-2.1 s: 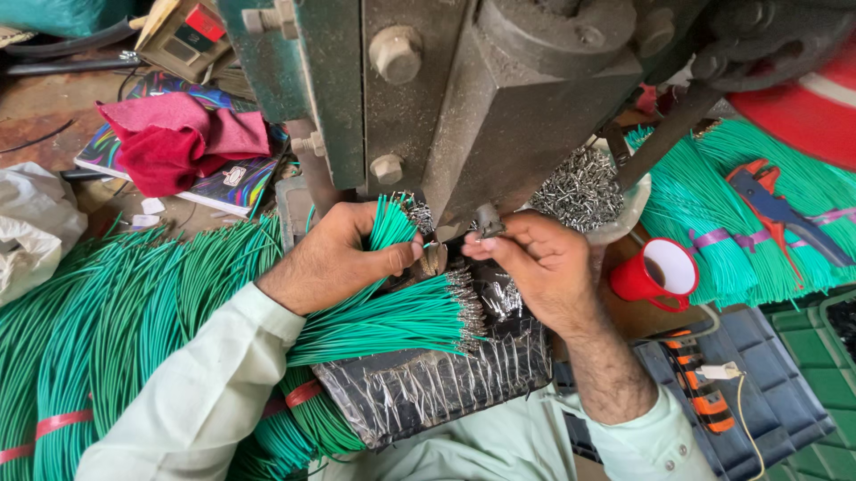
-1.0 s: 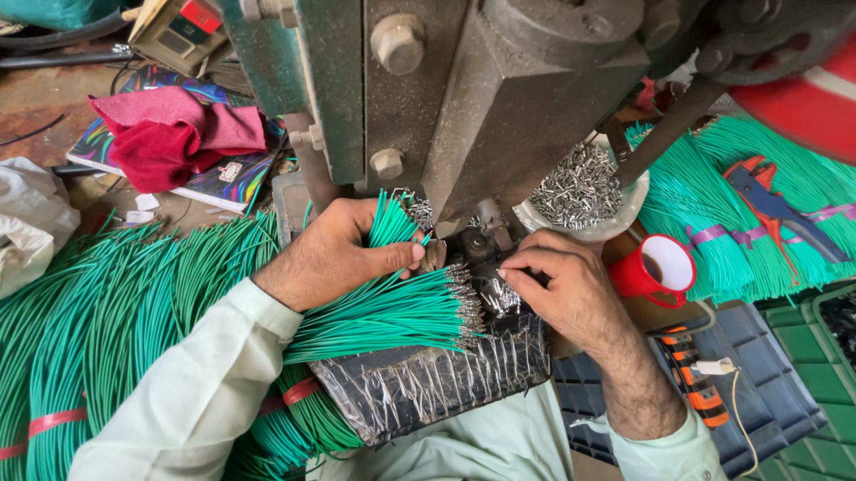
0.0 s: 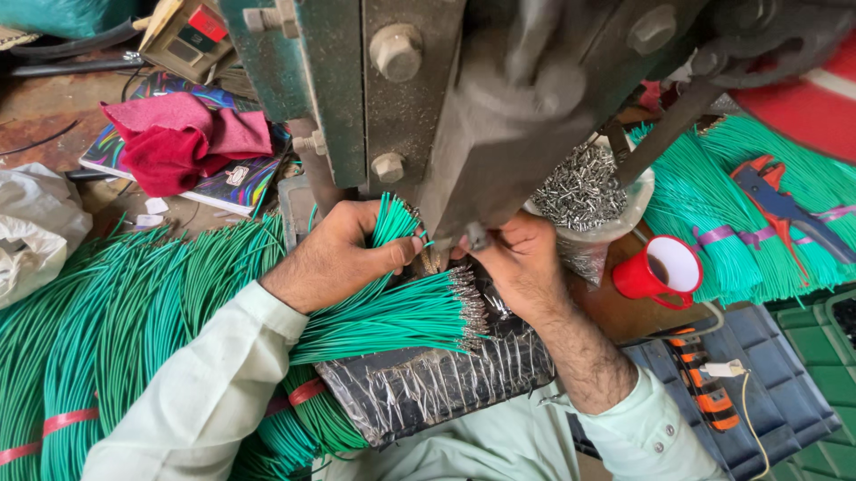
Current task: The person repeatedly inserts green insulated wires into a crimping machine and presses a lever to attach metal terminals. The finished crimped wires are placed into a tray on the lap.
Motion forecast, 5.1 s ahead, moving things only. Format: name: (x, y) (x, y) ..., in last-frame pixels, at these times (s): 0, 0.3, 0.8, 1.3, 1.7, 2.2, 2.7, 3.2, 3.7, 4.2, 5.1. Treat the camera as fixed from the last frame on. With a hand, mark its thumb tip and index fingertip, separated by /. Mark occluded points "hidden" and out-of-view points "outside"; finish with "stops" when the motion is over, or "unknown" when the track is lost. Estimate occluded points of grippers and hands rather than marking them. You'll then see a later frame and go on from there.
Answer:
right hand: (466, 237)/(464, 232) (459, 242)/(454, 237) (454, 244)/(452, 242) (500, 286)/(498, 276) (466, 243)/(462, 236) (460, 242)/(460, 243) (505, 291)/(509, 283) (468, 242)/(463, 236) (454, 243)/(463, 249) (503, 300)/(503, 280) (454, 241)/(455, 240)

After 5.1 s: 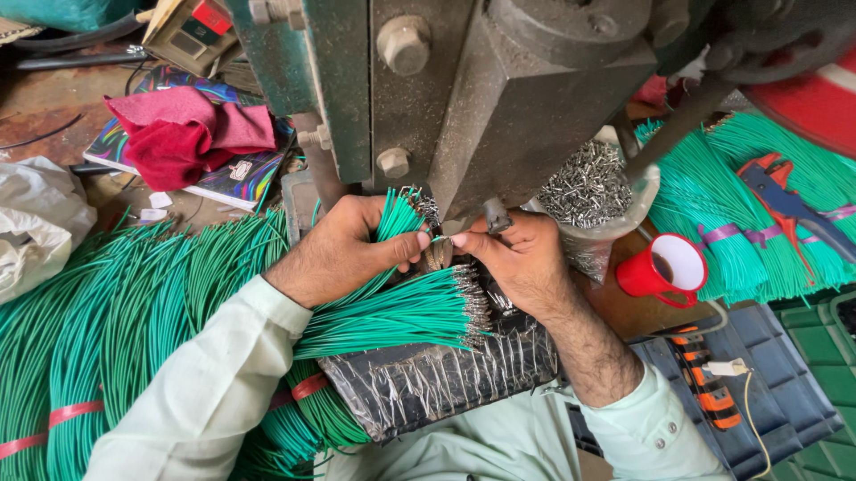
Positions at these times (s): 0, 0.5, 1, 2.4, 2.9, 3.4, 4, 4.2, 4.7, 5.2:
left hand: (425, 243)/(417, 254) (424, 248)/(422, 251) (423, 246)/(417, 253) (425, 250)/(419, 252) (421, 245)/(415, 253) (415, 243)/(422, 240) (418, 241)/(412, 251) (421, 244)/(417, 254) (426, 264)/(418, 253) (422, 247)/(416, 251)
right hand: (461, 239)/(461, 237) (500, 297)/(492, 280) (488, 244)/(475, 238) (488, 244)/(475, 243) (460, 239)/(466, 241) (517, 301)/(512, 285) (474, 236)/(466, 230) (459, 237)/(457, 236) (497, 274)/(485, 266) (506, 260)/(498, 242)

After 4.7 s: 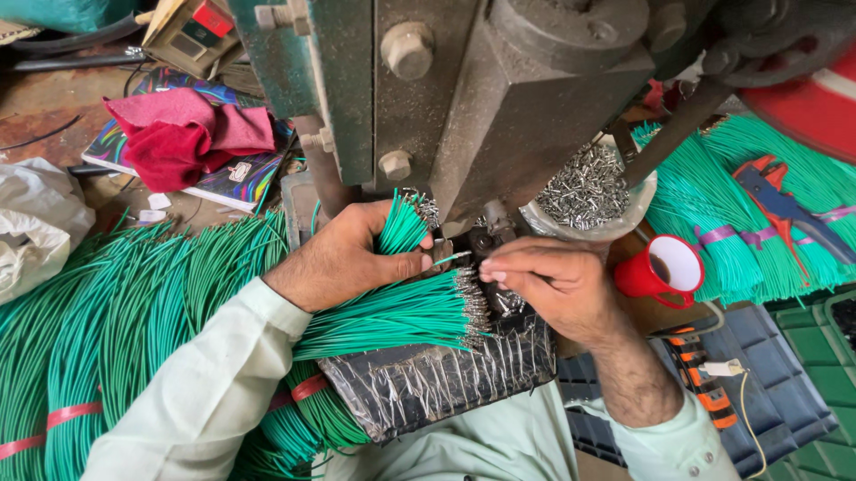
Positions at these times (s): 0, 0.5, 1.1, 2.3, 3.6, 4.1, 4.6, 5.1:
left hand: (430, 265)/(421, 254) (425, 248)/(420, 252) (423, 246)/(415, 256) (423, 244)/(417, 254) (414, 247)/(427, 236) (424, 244)/(413, 254) (425, 244)/(411, 254) (425, 249)/(417, 259)
right hand: (500, 275)/(488, 267) (508, 261)/(501, 243) (467, 235)/(461, 235) (461, 242)/(461, 241) (515, 284)/(511, 273) (467, 243)/(465, 243) (460, 242)/(466, 245) (503, 287)/(504, 274)

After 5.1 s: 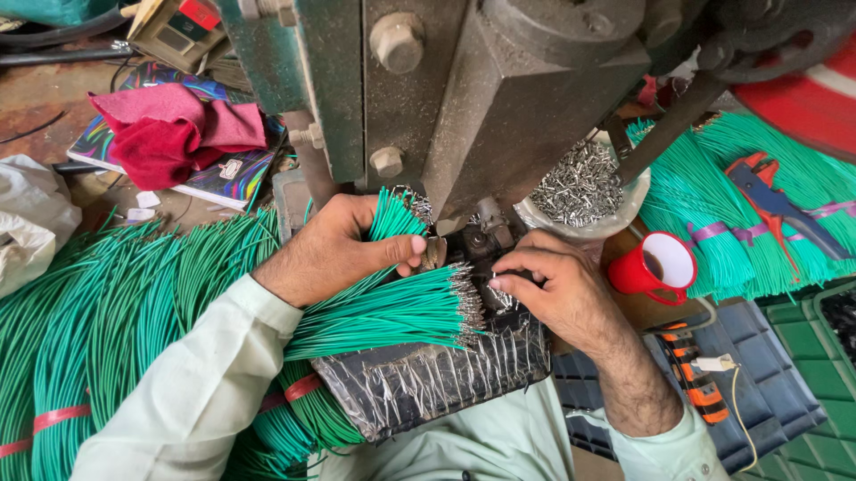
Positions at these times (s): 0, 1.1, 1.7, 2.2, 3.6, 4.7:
right hand: (499, 285)/(500, 272) (474, 264)/(462, 254) (489, 246)/(479, 240) (453, 239)/(456, 241) (454, 241)/(455, 243) (473, 246)/(463, 239)

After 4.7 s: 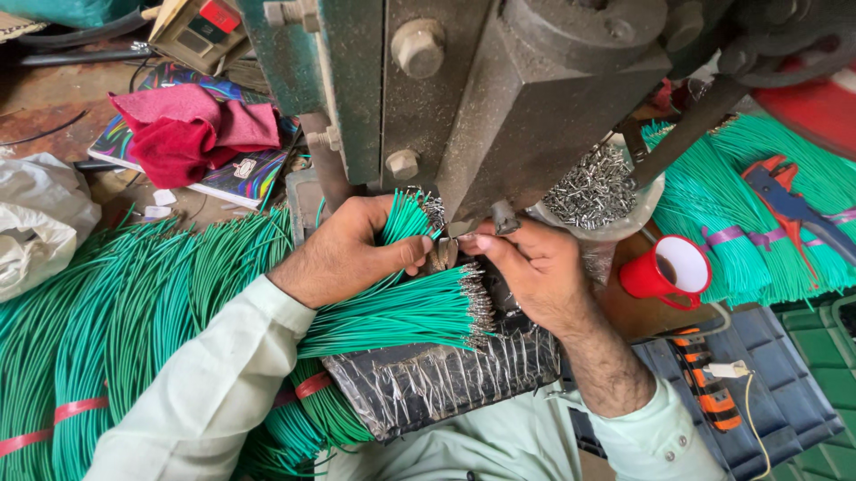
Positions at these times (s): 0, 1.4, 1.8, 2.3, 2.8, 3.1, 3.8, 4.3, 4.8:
right hand: (487, 246)/(477, 239) (523, 282)/(523, 274) (477, 241)/(473, 240) (470, 238)/(467, 240) (476, 233)/(474, 235) (466, 241)/(469, 242) (494, 276)/(486, 266) (504, 247)/(496, 239) (465, 241)/(469, 243)

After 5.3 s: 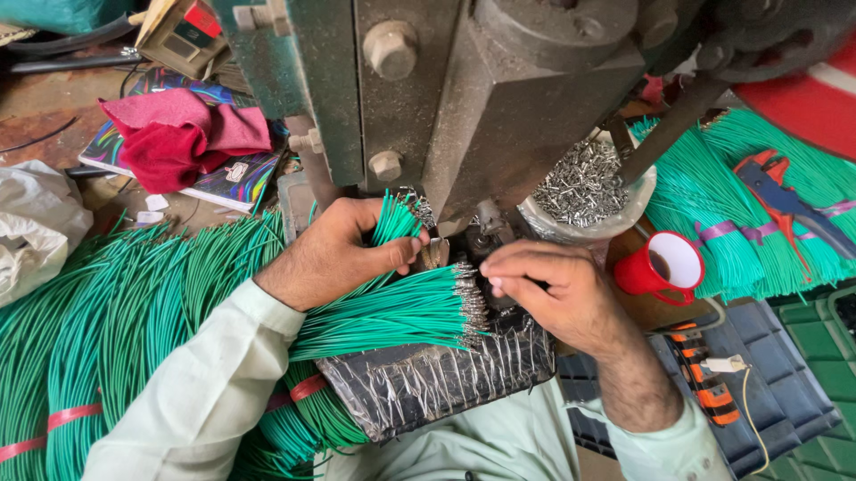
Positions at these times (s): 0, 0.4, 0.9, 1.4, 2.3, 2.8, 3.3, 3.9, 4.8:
bundle of green wires: (395, 226) (392, 226) (398, 223) (394, 226) (395, 223) (398, 231) (395, 225) (396, 225) (413, 266)
left hand: (417, 250)/(417, 252) (419, 250)/(413, 254) (417, 246)/(407, 256) (421, 251)/(413, 254) (416, 245)/(409, 252) (423, 260)/(421, 252) (418, 253)/(413, 253) (417, 247)/(413, 251) (421, 287)/(413, 259)
right hand: (498, 280)/(490, 271) (496, 252)/(487, 244) (459, 241)/(464, 243) (497, 276)/(486, 263) (459, 241)/(462, 242) (482, 270)/(470, 261) (514, 280)/(503, 267) (457, 240)/(462, 241) (591, 191)/(584, 183)

